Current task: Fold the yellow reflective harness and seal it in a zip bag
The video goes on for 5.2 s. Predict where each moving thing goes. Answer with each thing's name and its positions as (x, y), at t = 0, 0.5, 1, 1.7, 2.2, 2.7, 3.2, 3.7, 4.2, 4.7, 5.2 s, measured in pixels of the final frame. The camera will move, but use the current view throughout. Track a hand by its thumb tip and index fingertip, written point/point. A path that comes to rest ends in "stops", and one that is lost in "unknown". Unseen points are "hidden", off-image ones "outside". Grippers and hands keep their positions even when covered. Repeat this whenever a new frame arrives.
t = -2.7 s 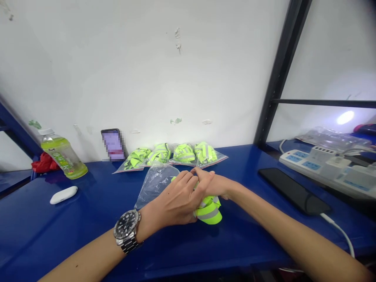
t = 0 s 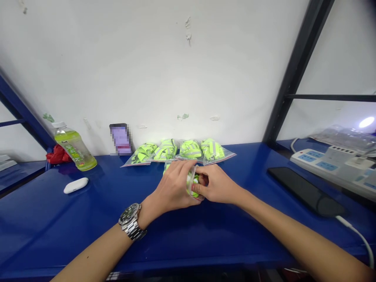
yellow reflective harness: (192, 183) (190, 183) (185, 190) (197, 200) (193, 193) (186, 170) (186, 171) (195, 164) (197, 170) (195, 170) (200, 167)
clear zip bag with red seal: (182, 180) (189, 182) (190, 194) (198, 200) (196, 196) (187, 169) (187, 169) (195, 160) (197, 167) (195, 167) (199, 164)
left hand: (197, 191)/(198, 165) (200, 195)/(189, 153) (204, 202)/(209, 172) (213, 208)/(209, 172) (209, 205)/(220, 181) (203, 184)/(189, 154) (179, 162)/(180, 162) (185, 148)/(175, 145) (185, 147)/(179, 149) (181, 144)/(180, 144) (179, 149)/(178, 153)
right hand: (190, 187)/(195, 187) (195, 179)/(199, 167) (194, 190)/(197, 187) (199, 190)/(200, 184) (195, 183)/(205, 183) (200, 178)/(195, 165) (208, 174)/(207, 168) (214, 143)/(217, 144) (218, 148)/(222, 151) (219, 149)/(224, 151) (221, 145)/(223, 150)

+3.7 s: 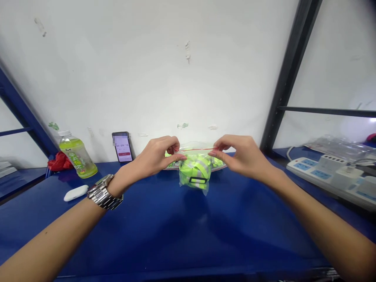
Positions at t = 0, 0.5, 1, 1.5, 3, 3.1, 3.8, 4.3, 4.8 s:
clear zip bag with red seal: (195, 168) (197, 175) (195, 175) (199, 172) (195, 176) (196, 175) (195, 178) stops
left hand: (186, 157)/(176, 155) (186, 156)/(180, 158) (182, 154)/(181, 153) (180, 158)/(179, 162) (176, 160)/(180, 164) (183, 159)/(185, 158) (190, 164)/(189, 166) (189, 163)/(188, 169) (188, 164)/(185, 171)
right hand: (212, 153)/(215, 154) (217, 158)/(220, 160) (217, 159)/(222, 161) (219, 155)/(221, 159) (217, 160)/(218, 164) (218, 161)/(219, 164) (205, 163)/(207, 167) (206, 162)/(208, 167) (210, 163)/(210, 168)

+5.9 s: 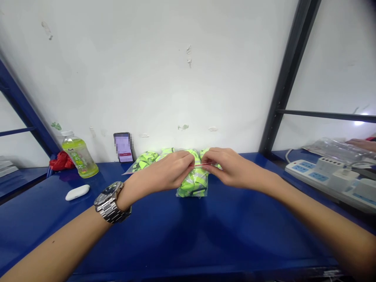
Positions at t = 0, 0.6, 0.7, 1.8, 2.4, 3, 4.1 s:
left hand: (193, 167)/(191, 173) (197, 170)/(194, 175) (198, 171)/(194, 175) (194, 171)/(197, 177) (186, 170)/(196, 169) (181, 168)/(185, 172) (187, 171)/(180, 178)
right hand: (206, 168)/(209, 171) (206, 168)/(210, 172) (206, 169)/(210, 173) (217, 173)/(210, 175) (206, 165)/(207, 172) (221, 176)/(213, 173) (206, 179)/(209, 183)

